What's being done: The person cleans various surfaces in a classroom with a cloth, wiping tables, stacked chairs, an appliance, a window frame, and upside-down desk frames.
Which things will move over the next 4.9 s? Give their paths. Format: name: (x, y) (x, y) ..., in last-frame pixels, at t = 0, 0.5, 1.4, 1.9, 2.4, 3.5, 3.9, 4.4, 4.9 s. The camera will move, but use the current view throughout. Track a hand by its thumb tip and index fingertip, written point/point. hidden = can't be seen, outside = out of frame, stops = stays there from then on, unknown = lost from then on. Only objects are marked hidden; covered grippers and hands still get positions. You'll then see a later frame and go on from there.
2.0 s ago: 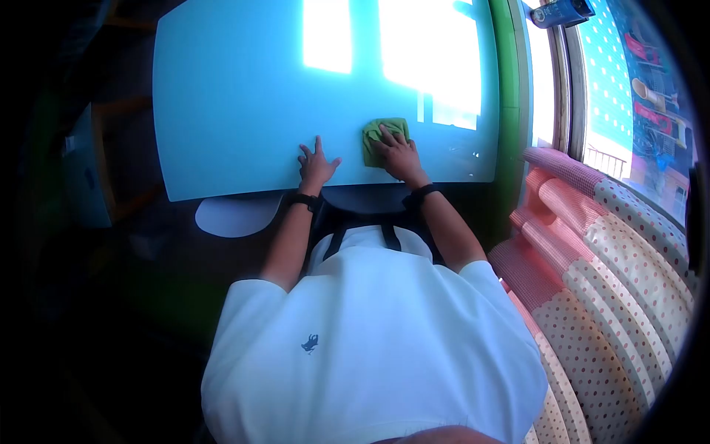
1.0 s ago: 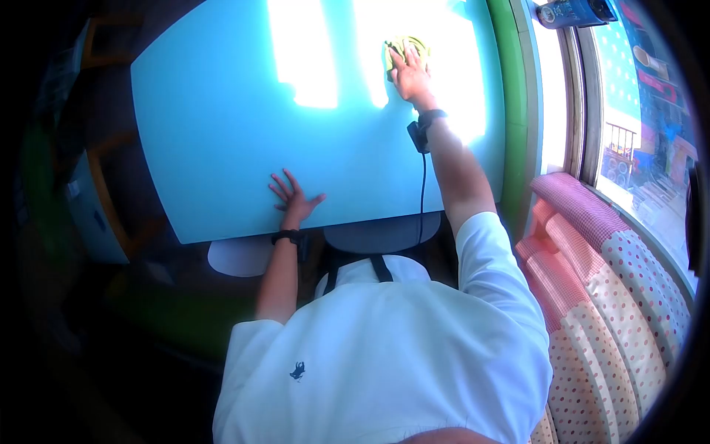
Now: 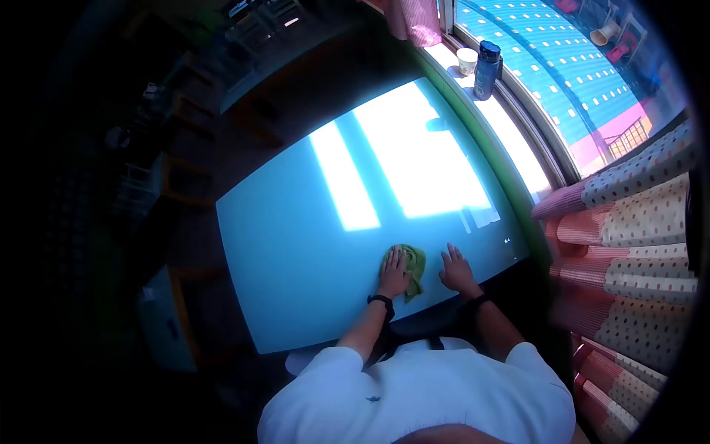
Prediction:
green cleaning cloth: (405, 269) (339, 257) (384, 189) (331, 274) (411, 308) (399, 325) (438, 323) (399, 331) (445, 315)
left hand: (410, 272)/(403, 250) (344, 251)/(320, 259) (392, 190)/(383, 174) (335, 271)/(318, 267) (417, 317)/(425, 303) (404, 339)/(404, 320) (397, 340)/(398, 327) (392, 345)/(397, 330) (400, 347)/(400, 323)
right hand: (442, 272)/(445, 253) (465, 227)/(474, 210) (464, 226)/(473, 208) (463, 231)/(473, 211) (444, 327)/(448, 316) (399, 338)/(406, 328) (445, 333)/(452, 322) (409, 345)/(411, 339) (421, 334)/(415, 322)

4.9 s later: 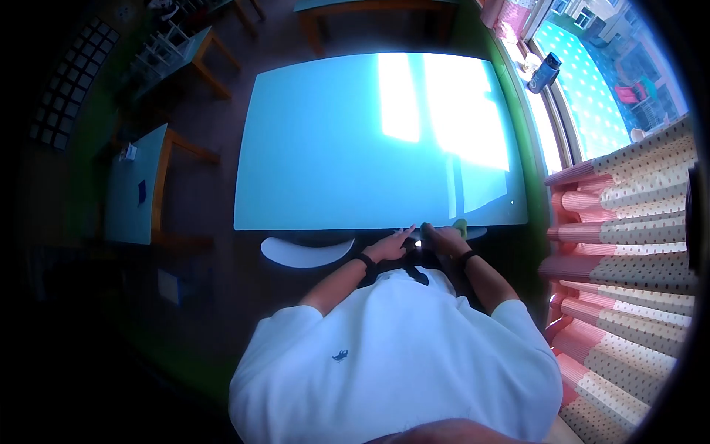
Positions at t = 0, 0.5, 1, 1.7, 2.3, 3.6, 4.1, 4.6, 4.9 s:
green cleaning cloth: (457, 229) (471, 225) (450, 218) (325, 242) (299, 262) (278, 248) (303, 255) (275, 254) (307, 254)
left hand: (403, 250)/(412, 225) (403, 246)/(405, 233) (419, 249)/(419, 228) (333, 251)/(330, 240) (309, 278)/(307, 264) (285, 255)/(287, 251) (302, 270)/(306, 260) (272, 267)/(277, 256) (306, 267)/(313, 258)
right hand: (428, 242)/(427, 228) (458, 247)/(454, 230) (428, 244)/(421, 237) (321, 238)/(321, 241) (325, 271)/(323, 260) (333, 258)/(330, 251) (322, 277)/(318, 256) (288, 264)/(287, 257) (328, 254)/(328, 249)

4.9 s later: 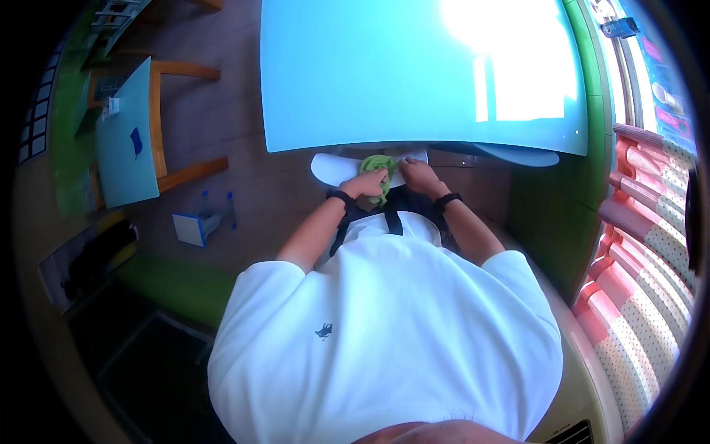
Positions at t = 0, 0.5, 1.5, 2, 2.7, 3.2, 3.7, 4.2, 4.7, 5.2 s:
green cleaning cloth: (377, 174) (347, 162) (369, 180) (335, 176) (387, 186) (358, 192) (363, 194) (396, 180) (379, 182) (309, 173)
white chair with curved backrest: (368, 171) (370, 170) (366, 179) (361, 175) (362, 196) (364, 198) (363, 193) (363, 185) (359, 185) (358, 183)
left hand: (378, 190)/(384, 179) (336, 189)/(337, 169) (331, 186)/(329, 175) (322, 181)/(321, 173) (327, 199)/(323, 188) (328, 206)/(324, 194) (324, 195)/(323, 186) (324, 184)/(323, 178) (324, 183)/(322, 180) (287, 190)/(297, 161)
right hand: (403, 173)/(402, 167) (342, 180)/(340, 171) (369, 185)/(371, 172) (335, 182)/(337, 172) (382, 193)/(386, 188) (364, 197)/(365, 196) (363, 211)/(368, 203) (406, 197)/(399, 181) (382, 201)/(380, 191) (305, 184)/(311, 185)

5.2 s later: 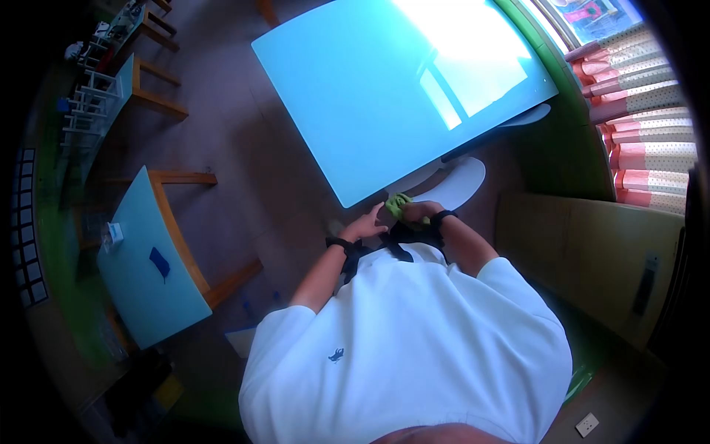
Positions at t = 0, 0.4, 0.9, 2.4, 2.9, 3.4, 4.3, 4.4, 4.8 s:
green cleaning cloth: (399, 206) (349, 196) (343, 178) (310, 129) (367, 144) (356, 168) (346, 150) (358, 154) (378, 164)
left hand: (388, 230)/(381, 202) (342, 196)/(342, 184) (332, 204)/(336, 184) (279, 145)/(291, 133) (338, 169)/(351, 158) (321, 182)/(340, 171) (319, 158)/(320, 152) (332, 170)/(334, 164) (350, 178)/(354, 175)
right hand: (403, 216)/(404, 217) (361, 206)/(356, 189) (363, 199)/(357, 177) (315, 140)/(334, 130) (373, 159)/(398, 157) (338, 196)/(365, 191) (340, 185)/(356, 177) (355, 183)/(367, 174) (370, 172)/(386, 163)

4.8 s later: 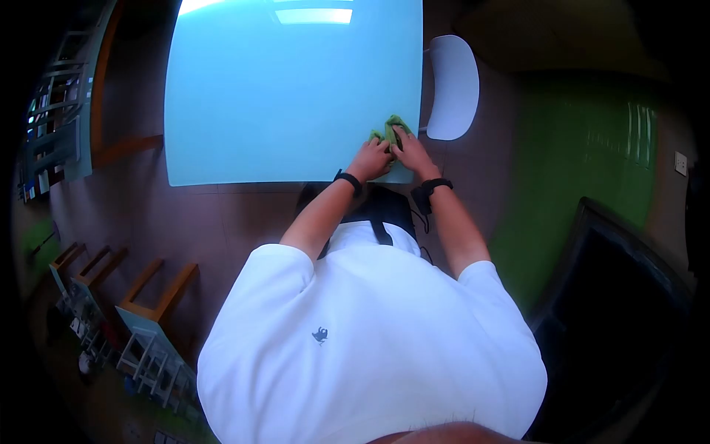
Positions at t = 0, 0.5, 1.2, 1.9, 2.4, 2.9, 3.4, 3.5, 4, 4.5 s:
green cleaning cloth: (390, 133) (274, 162) (337, 136) (358, 161) (295, 190) (232, 175) (208, 185) (213, 186) (194, 139) (179, 127)
left hand: (387, 168)/(385, 161) (274, 185)/(272, 172) (318, 174)/(329, 151) (338, 171)/(347, 160) (275, 208)/(273, 205) (216, 201)/(214, 202) (212, 229)/(215, 223) (216, 227)/(218, 222) (196, 194)/(190, 174) (174, 185)/(180, 170)
right hand: (393, 145)/(394, 125) (285, 166)/(281, 154) (352, 132)/(361, 118) (378, 178)/(384, 160) (312, 186)/(311, 168) (249, 162)/(246, 148) (212, 191)/(206, 173) (219, 196)/(212, 174) (192, 156)/(190, 125) (181, 129)/(174, 111)

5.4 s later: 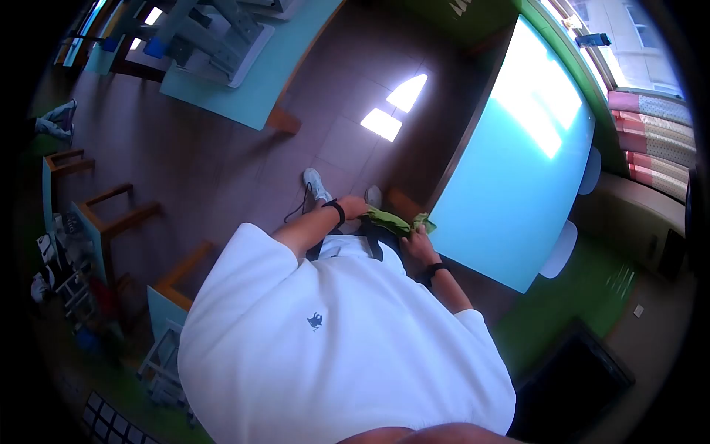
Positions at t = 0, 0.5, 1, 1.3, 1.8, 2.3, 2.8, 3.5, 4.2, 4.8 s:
green cleaning cloth: (396, 222) (288, 133) (238, 114) (266, 81) (289, 46) (275, 93) (299, 33) outside outside outside
left hand: (358, 215)/(360, 213) (268, 148)/(270, 134) (231, 137)/(225, 121) (271, 104)/(256, 83) (283, 61)/(277, 57) (278, 115)/(271, 118) (301, 47)/(291, 51) (330, 12)/(323, 7) outside outside
right hand: (403, 239)/(411, 226) (308, 139)/(304, 133) (254, 110)/(249, 107) (284, 73)/(279, 73) (297, 47)/(298, 40) (286, 76)/(278, 77) (308, 13)/(306, 13) outside outside outside

